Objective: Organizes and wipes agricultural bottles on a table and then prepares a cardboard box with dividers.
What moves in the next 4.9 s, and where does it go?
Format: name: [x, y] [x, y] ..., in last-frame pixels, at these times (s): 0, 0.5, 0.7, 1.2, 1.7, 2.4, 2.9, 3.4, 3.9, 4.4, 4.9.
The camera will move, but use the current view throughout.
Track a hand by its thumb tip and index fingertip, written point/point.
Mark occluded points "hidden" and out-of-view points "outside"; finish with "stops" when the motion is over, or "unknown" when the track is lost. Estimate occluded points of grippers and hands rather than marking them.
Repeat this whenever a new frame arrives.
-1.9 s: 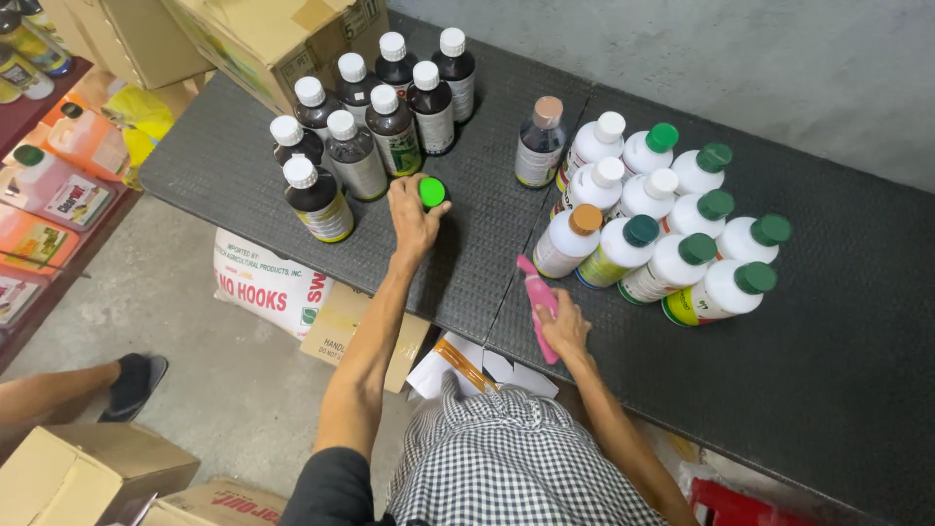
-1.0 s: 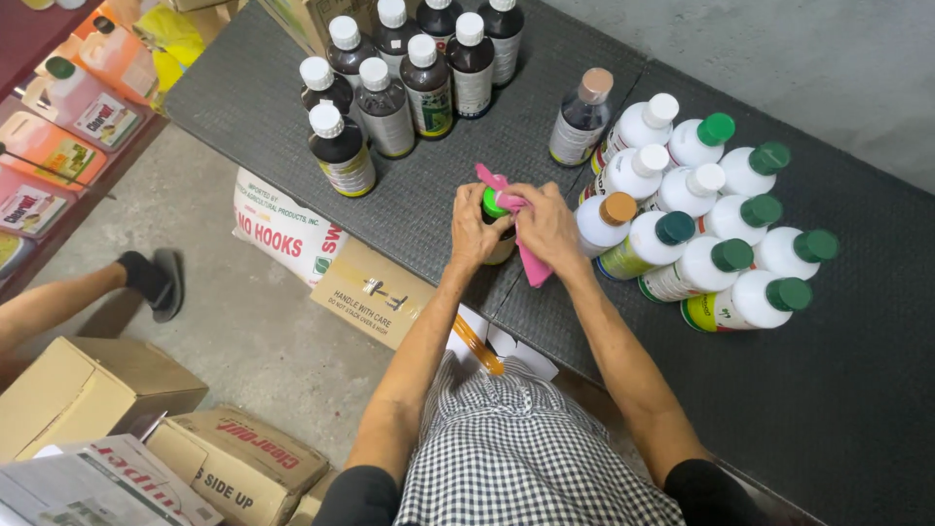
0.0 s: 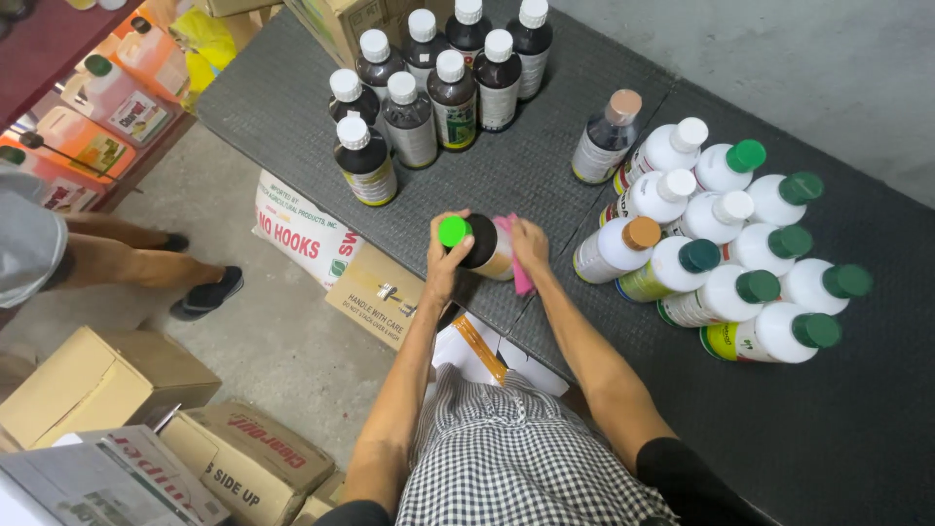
pink cloth: [516, 259] [527, 257] [530, 258] [501, 263] [509, 275] [525, 282] [625, 336] stops
dark bottle with bright green cap: [481, 245] [502, 249] [510, 250] [485, 250] [465, 264] [491, 269] [508, 264] [527, 247] [587, 198] [579, 186] [586, 179]
left hand: [470, 238]/[459, 214] [511, 249]/[510, 212] [524, 247]/[509, 205] [496, 222]/[469, 190] [444, 252]/[427, 209] [487, 241]/[484, 215] [490, 219]/[504, 212] [491, 229]/[515, 223] [555, 189]/[566, 184] [552, 204]/[547, 195] [390, 168]/[355, 141]
right hand: [512, 217]/[511, 225] [528, 209]/[521, 211] [540, 211]/[534, 220] [508, 240]/[506, 225] [500, 236]/[497, 236] [529, 252]/[525, 249] [526, 297]/[537, 267] [520, 282]/[541, 259] [567, 230]/[606, 211] [543, 223]/[571, 216] [424, 243]/[431, 214]

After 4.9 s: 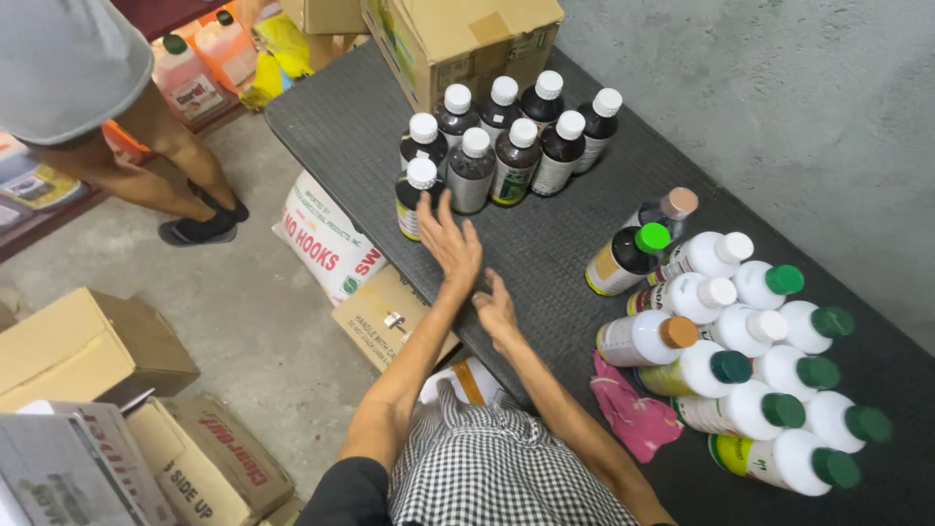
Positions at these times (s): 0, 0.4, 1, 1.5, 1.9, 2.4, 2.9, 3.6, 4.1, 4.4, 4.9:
pink cloth: [634, 413] [634, 413] [655, 428] [645, 421] [647, 344] [594, 466] [625, 425] [580, 332] [558, 325] [583, 346] [603, 362]
dark white-capped bottle with yellow label: [418, 202] [447, 222] [556, 325] [613, 374] [613, 374] [624, 387] [592, 371] [557, 356] [539, 359] [537, 354] [573, 354]
left hand: [469, 222]/[446, 191] [471, 214]/[445, 186] [581, 327]/[570, 292] [643, 393]/[644, 349] [636, 395]/[645, 351] [664, 430]/[662, 364] [600, 375]/[623, 346] [552, 377]/[562, 343] [532, 349]/[529, 326] [518, 336]/[513, 331] [567, 337]/[554, 316]
right hand: [477, 296]/[489, 269] [493, 333]/[502, 313] [626, 424]/[641, 396] [651, 423]/[671, 407] [665, 374]/[669, 349] [611, 457]/[616, 438] [643, 432]/[657, 414] [586, 331]/[590, 320] [568, 330]/[571, 324] [586, 348]/[592, 342] [605, 372]/[616, 361]

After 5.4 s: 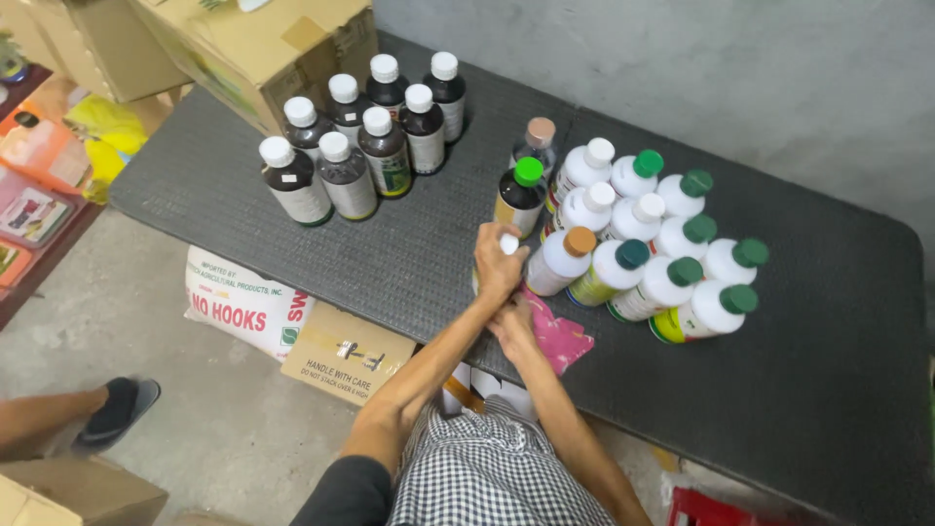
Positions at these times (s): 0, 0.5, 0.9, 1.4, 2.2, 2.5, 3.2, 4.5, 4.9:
pink cloth: [557, 336] [557, 336] [557, 336] [557, 336] [528, 340] [479, 296] [469, 310] [496, 334] [423, 270]
dark white-capped bottle with yellow label: [500, 263] [495, 235] [510, 242] stops
greyish white-capped bottle: [346, 178] [346, 178] [346, 178] [386, 198] [466, 278] [464, 276] [473, 277] [453, 284] [425, 284]
left hand: [523, 250]/[514, 235] [509, 234]/[481, 189] [391, 190]/[360, 161] [396, 187]/[374, 156] [478, 300]/[456, 240] [470, 295]/[459, 247] [470, 303]/[454, 248] [441, 273]/[439, 244] [417, 284]/[404, 267]
right hand: [492, 299]/[498, 283] [482, 254]/[493, 246] [443, 289]/[455, 274] [474, 306]/[479, 287] [525, 340]/[542, 328] [481, 297]/[496, 273] [471, 310]/[480, 295] [506, 325]/[505, 318] [425, 288]/[430, 267]

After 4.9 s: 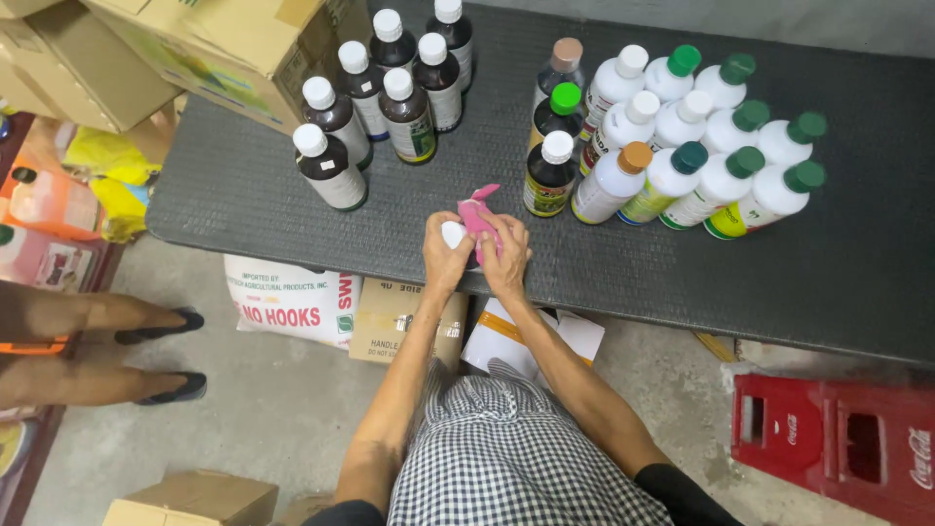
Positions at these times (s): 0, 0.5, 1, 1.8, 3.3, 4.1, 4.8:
pink cloth: [476, 218] [479, 222] [506, 237] [477, 217] [583, 252] [583, 252] [573, 253]
greyish white-capped bottle: [465, 238] [458, 251] [480, 259] [477, 241] [494, 149] [502, 95] [502, 95]
brown white-capped bottle with green label: [408, 118] [408, 118] [408, 118] [408, 118] [408, 118] [408, 118] [460, 178]
left hand: [473, 233]/[456, 219] [445, 255]/[436, 241] [470, 261]/[455, 242] [487, 260]/[465, 200] [499, 170]/[475, 167] [443, 99]/[416, 64] [473, 173]/[453, 143]
right hand: [483, 235]/[482, 213] [491, 226]/[491, 217] [511, 230]/[513, 224] [488, 219]/[486, 210] [501, 171]/[501, 164] [482, 169]/[483, 157] [556, 267]/[565, 245]

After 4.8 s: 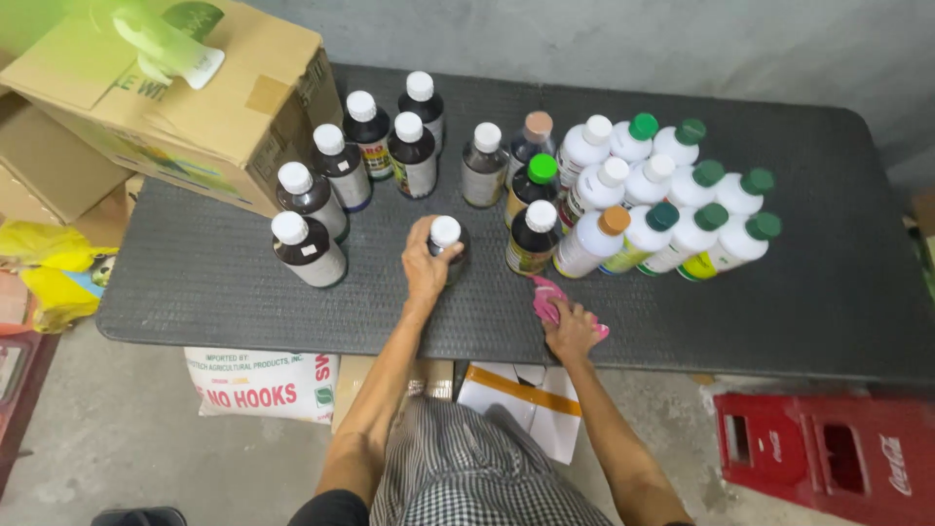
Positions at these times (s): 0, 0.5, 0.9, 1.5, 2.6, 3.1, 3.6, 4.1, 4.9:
pink cloth: [561, 308] [530, 279] [512, 291] [550, 327] [482, 291] [467, 308] [489, 298] [477, 315] [565, 312]
brown white-capped bottle with green label: [444, 248] [505, 299] [497, 300] [487, 302] [440, 307] [453, 308] [456, 324] [468, 323] [476, 269]
left hand: [459, 247]/[437, 221] [520, 297]/[502, 264] [500, 303]/[489, 267] [491, 301]/[476, 266] [418, 304]/[395, 289] [468, 325]/[422, 273] [445, 353]/[399, 316] [462, 346]/[438, 285] [482, 269]/[468, 243]
right hand: [546, 323]/[552, 301] [533, 295]/[529, 266] [519, 309]/[506, 286] [556, 313]/[553, 290] [479, 265]/[483, 259] [458, 289]/[455, 278] [490, 278]/[492, 274] [465, 286]/[462, 280] [503, 274]/[488, 273]

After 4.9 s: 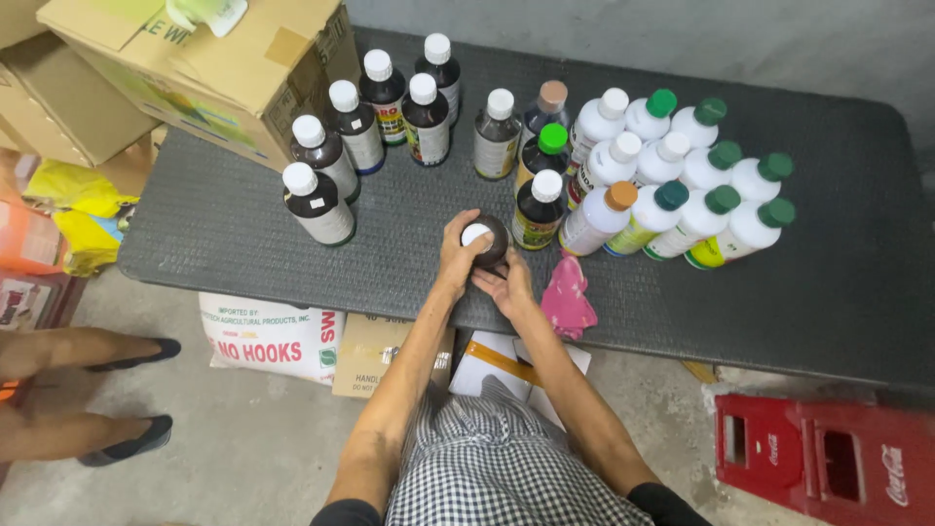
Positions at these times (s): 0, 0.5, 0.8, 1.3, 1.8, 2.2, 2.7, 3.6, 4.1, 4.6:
pink cloth: [567, 300] [567, 300] [567, 300] [567, 300] [567, 300] [585, 296] [566, 275] [546, 253] [535, 278] [502, 272]
brown white-capped bottle with green label: [484, 241] [493, 201] [497, 179] [486, 176] stops
dark white-capped bottle with white label: [318, 206] [318, 206] [318, 206] [318, 206] [322, 215] [457, 245] [510, 266] [508, 269] [483, 274] [472, 281]
left hand: [489, 239]/[477, 213] [496, 186]/[479, 196] [501, 162]/[471, 177] [459, 168]/[424, 139] [343, 197]/[300, 179] [477, 244]/[456, 217] [527, 263]/[510, 235] [522, 258]/[505, 229] [483, 270]/[465, 249] [462, 283]/[446, 263]
right hand: [510, 249]/[495, 249] [518, 205]/[504, 203] [524, 184]/[507, 187] [493, 206]/[481, 207] [420, 253]/[413, 245] [556, 300]/[565, 280] [574, 253]/[573, 240] [507, 245]/[507, 234] [555, 249]/[533, 246] [505, 248]/[492, 247]

